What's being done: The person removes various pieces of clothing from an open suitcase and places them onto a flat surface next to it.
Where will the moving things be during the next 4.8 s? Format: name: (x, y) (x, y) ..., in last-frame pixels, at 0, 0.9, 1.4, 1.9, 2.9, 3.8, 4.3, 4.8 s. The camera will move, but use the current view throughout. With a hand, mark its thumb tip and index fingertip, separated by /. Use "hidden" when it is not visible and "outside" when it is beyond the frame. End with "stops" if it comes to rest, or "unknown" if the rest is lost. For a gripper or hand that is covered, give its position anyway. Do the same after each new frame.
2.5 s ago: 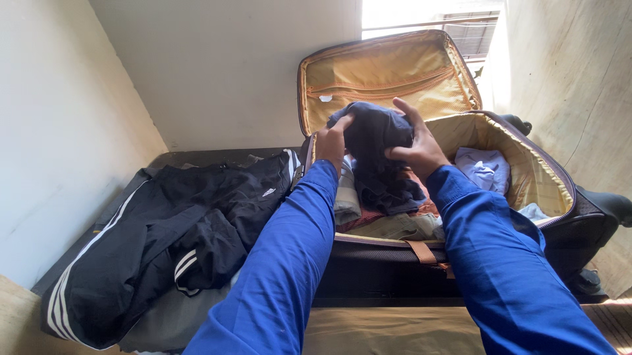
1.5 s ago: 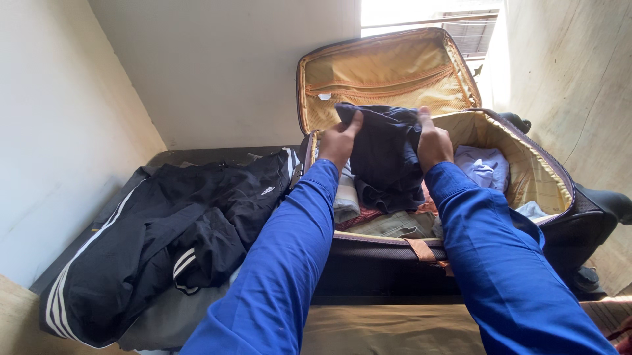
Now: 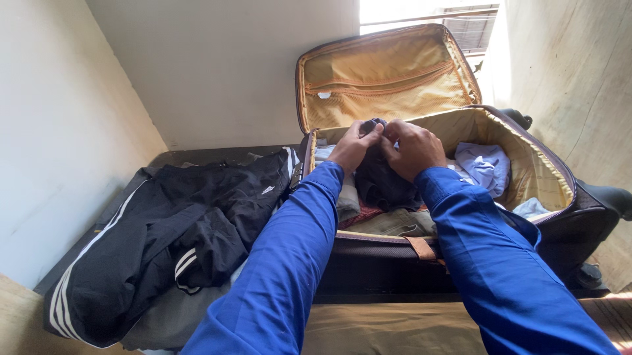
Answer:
navy blue T-shirt: (382, 173) (384, 165) (384, 165) (367, 141) (284, 56) (166, 104) (79, 123) (218, 223)
left hand: (377, 127)/(373, 126) (327, 122)/(325, 121) (346, 103)/(347, 99) (263, 94)/(280, 97) (135, 22)/(130, 14) outside outside (166, 169)/(134, 159)
right hand: (379, 141)/(388, 135) (438, 118)/(432, 120) (430, 134)/(417, 128) (439, 122)/(429, 126) outside (241, 37)/outside (168, 37)/outside (254, 165)/(273, 142)

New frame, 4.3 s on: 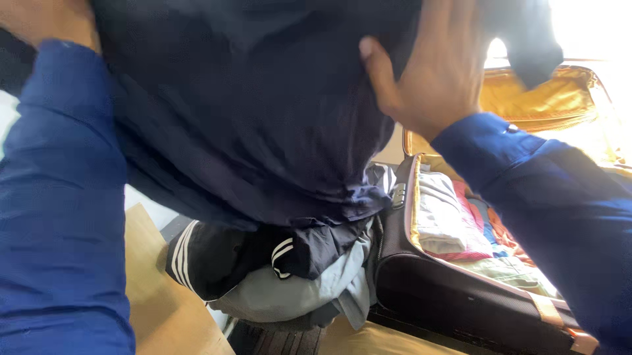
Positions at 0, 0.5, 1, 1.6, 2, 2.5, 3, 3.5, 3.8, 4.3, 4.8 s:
navy blue T-shirt: (252, 108) (320, 225) (307, 230) (311, 229) (309, 230) (306, 231) (299, 230) (294, 233) (288, 237) stops
left hand: (102, 5)/outside (279, 159)/(254, 143) (268, 174)/(249, 154) (282, 189)/(267, 185) (288, 183)/(273, 177) (302, 194)/(285, 176) (353, 200)/(332, 178) (353, 206)/(334, 182) (387, 177)/(371, 160) (510, 181)/(487, 173) (480, 210)/(467, 183)
right hand: (374, 49)/outside (370, 179)/(393, 160) (363, 184)/(374, 147) (384, 169)/(401, 151) (368, 193)/(383, 180) (368, 209)/(377, 192) (374, 200)/(390, 186) (379, 191)/(392, 179) (403, 186)/(419, 185) (554, 196)/(568, 196) (526, 226)/(543, 229)

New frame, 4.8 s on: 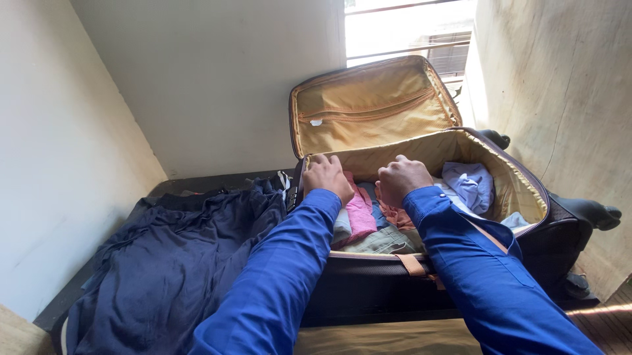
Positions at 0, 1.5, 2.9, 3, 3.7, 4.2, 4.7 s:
grey shorts with green drawstring: (341, 223) (362, 165) (353, 173) (354, 174) (365, 163) (361, 166) (366, 165)
left hand: (345, 183)/(331, 164) (345, 164)/(338, 138) (340, 161)/(342, 153) (342, 162)/(344, 156) (340, 165)/(334, 139) (327, 175)/(345, 139) (341, 164)/(347, 147)
right hand: (378, 185)/(391, 183) (383, 181)/(387, 176) (374, 163)/(367, 128) (374, 163)/(365, 139) (391, 135)/(409, 118) (400, 153)/(389, 124) (399, 126)/(410, 130)

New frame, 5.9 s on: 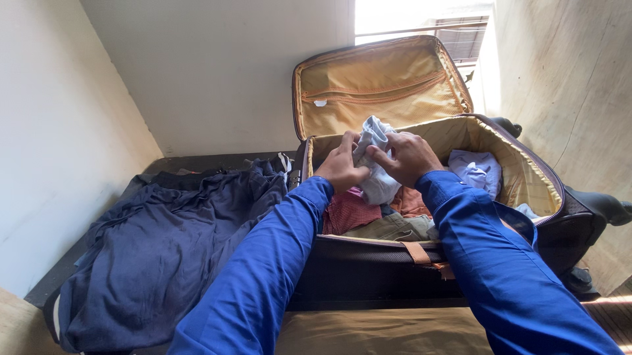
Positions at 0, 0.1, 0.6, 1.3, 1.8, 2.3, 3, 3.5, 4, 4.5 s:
grey shorts with green drawstring: (375, 161) (374, 162) (373, 163) (373, 162) (373, 163) (373, 163) (374, 164) (373, 162) (369, 162) (379, 148)
left hand: (370, 167)/(360, 138) (368, 158)/(360, 140) (365, 156)/(353, 148) (365, 161)/(353, 152) (366, 165)/(352, 154) (366, 165)/(353, 156) (367, 163)/(354, 155) (367, 165)/(353, 157) (349, 146)/(339, 140) (320, 129)/(309, 123)
right hand: (369, 152)/(384, 150) (373, 152)/(384, 149) (375, 160)/(382, 150) (369, 165)/(379, 158) (368, 167)/(379, 158) (372, 168)/(380, 160) (372, 168)/(378, 160) (371, 169)/(379, 160) (380, 157)/(388, 152) (443, 125)/(449, 102)

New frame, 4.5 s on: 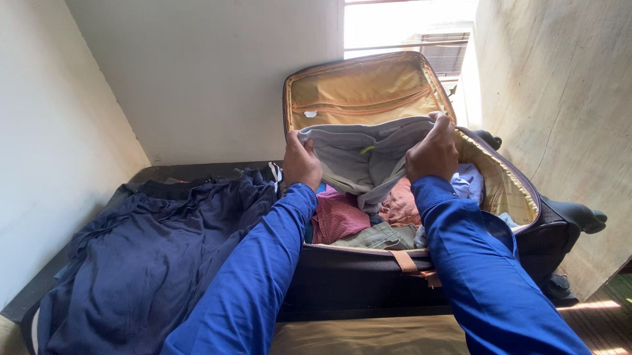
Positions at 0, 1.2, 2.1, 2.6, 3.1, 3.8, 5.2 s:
grey shorts with green drawstring: (367, 158) (368, 154) (372, 151) (371, 138) (371, 131) (371, 131) (392, 70)
left hand: (310, 139)/(299, 133) (312, 154)/(311, 149) (323, 149)/(305, 118) (322, 149)/(302, 106) (310, 146)/(301, 102) (309, 146)/(299, 104) (300, 52)/outside
right hand: (429, 137)/(433, 115) (422, 140)/(420, 133) (426, 144)/(423, 130) (421, 138)/(438, 99) (416, 138)/(442, 92) (409, 140)/(438, 92) (458, 28)/outside

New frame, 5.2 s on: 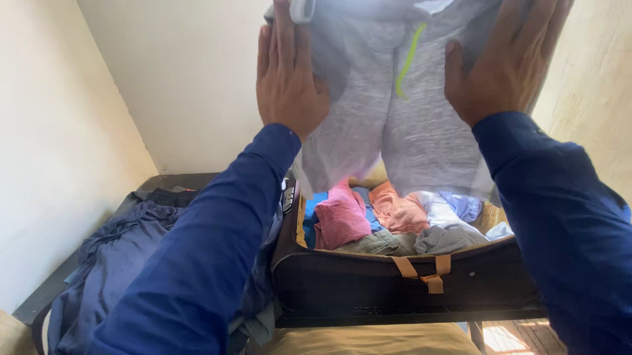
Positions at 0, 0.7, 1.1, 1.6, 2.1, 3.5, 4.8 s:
grey shorts with green drawstring: (395, 94) (385, 188) (377, 188) (376, 189) (376, 190) (80, 140) (201, 264)
left hand: (309, 76)/(299, 21) (337, 166)/(323, 131) (326, 169)/(309, 134) (327, 169)/(307, 135) (327, 170)/(306, 134) outside (194, 215)/(182, 208)
right hand: (457, 56)/outside (425, 146)/(434, 127) (414, 155)/(423, 126) (423, 156)/(432, 130) (421, 155)/(431, 133) (133, 132)/(127, 49) (237, 216)/(254, 193)

